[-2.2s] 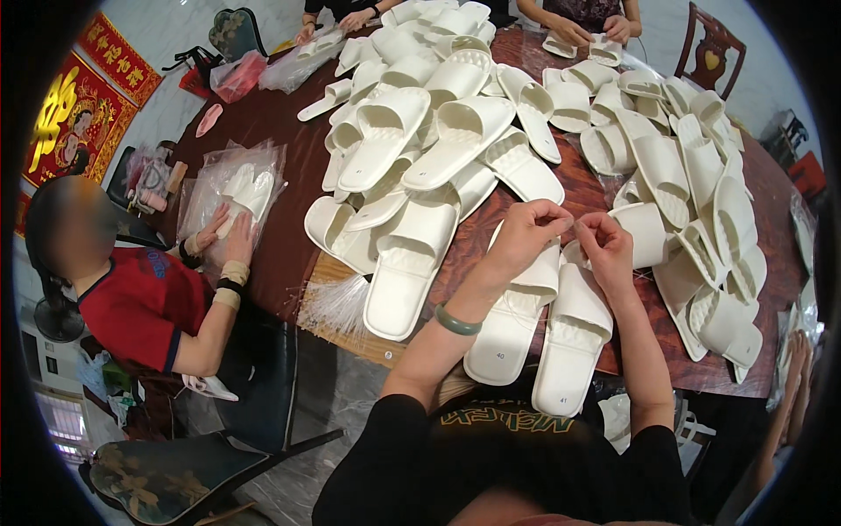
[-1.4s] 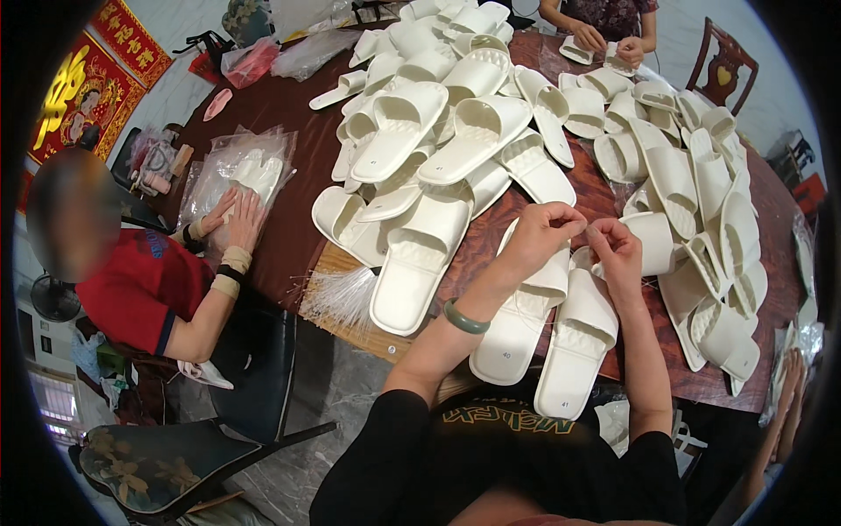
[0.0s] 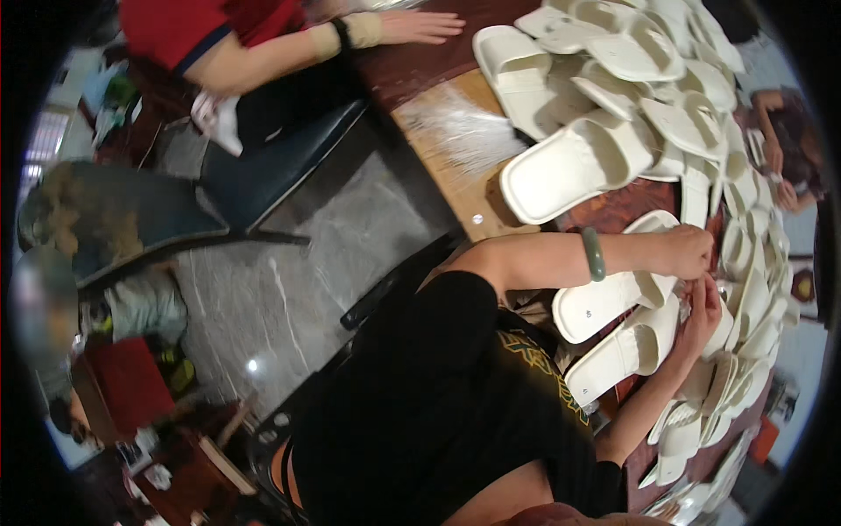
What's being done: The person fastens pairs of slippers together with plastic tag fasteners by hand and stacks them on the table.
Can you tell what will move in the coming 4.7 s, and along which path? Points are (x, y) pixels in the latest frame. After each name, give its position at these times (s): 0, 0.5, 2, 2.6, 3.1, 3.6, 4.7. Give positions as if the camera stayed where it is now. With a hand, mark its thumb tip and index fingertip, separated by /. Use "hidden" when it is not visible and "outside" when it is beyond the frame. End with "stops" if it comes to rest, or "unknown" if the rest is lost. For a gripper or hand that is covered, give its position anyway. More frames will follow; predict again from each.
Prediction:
white slipper, size 40: (615, 287) (615, 287) (615, 287) (615, 287) (615, 287) (615, 287) (644, 283)
thin plastic tag fastener: (706, 275) (683, 266) (701, 261) (684, 259) hidden hidden hidden
left hand: (696, 261)/(695, 264) (684, 261)/(681, 256) (699, 256)/(693, 261) (555, 189)/(562, 190) (567, 295)/(561, 300) (494, 312)/(506, 284) (619, 335)/(644, 291)
right hand: (702, 278)/(700, 269) (682, 276)/(676, 272) (700, 271)/(697, 261) (684, 272)/(685, 260) (699, 252)/(707, 235) (772, 264)/(762, 207) (657, 427)/(652, 421)

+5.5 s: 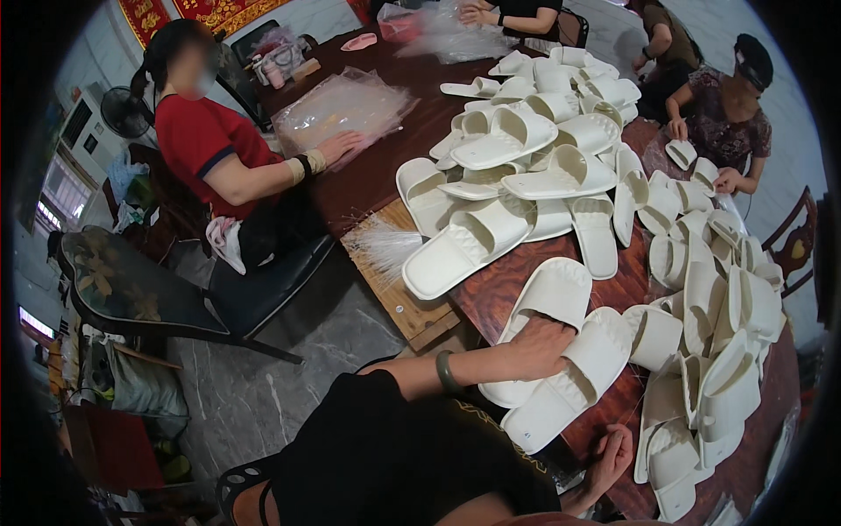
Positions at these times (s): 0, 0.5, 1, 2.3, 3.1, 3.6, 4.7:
white slipper, size 40: (541, 316) (584, 264) (363, 155) (432, 161) hidden hidden hidden
white slipper, size 41: (572, 379) (586, 365) (393, 213) (445, 182) hidden hidden hidden
thin plastic tag fastener: hidden hidden hidden hidden (596, 411) (614, 398) hidden
white slipper: (729, 384) (729, 384) (729, 384) (729, 384) (729, 384) (707, 422) (670, 446)
left hand: (560, 358)/(562, 338) (571, 343)/(596, 321) (367, 186)/(372, 172) (491, 327)/(519, 310) (779, 324)/(790, 286) (733, 395)/(756, 380) (693, 372)/(712, 357)
right hand: (619, 431)/(609, 429) (620, 430)/(609, 428) (619, 430)/(609, 428) (611, 420)/(601, 416) (601, 424)/(596, 417) (601, 428)/(598, 417) (610, 428)/(602, 421)

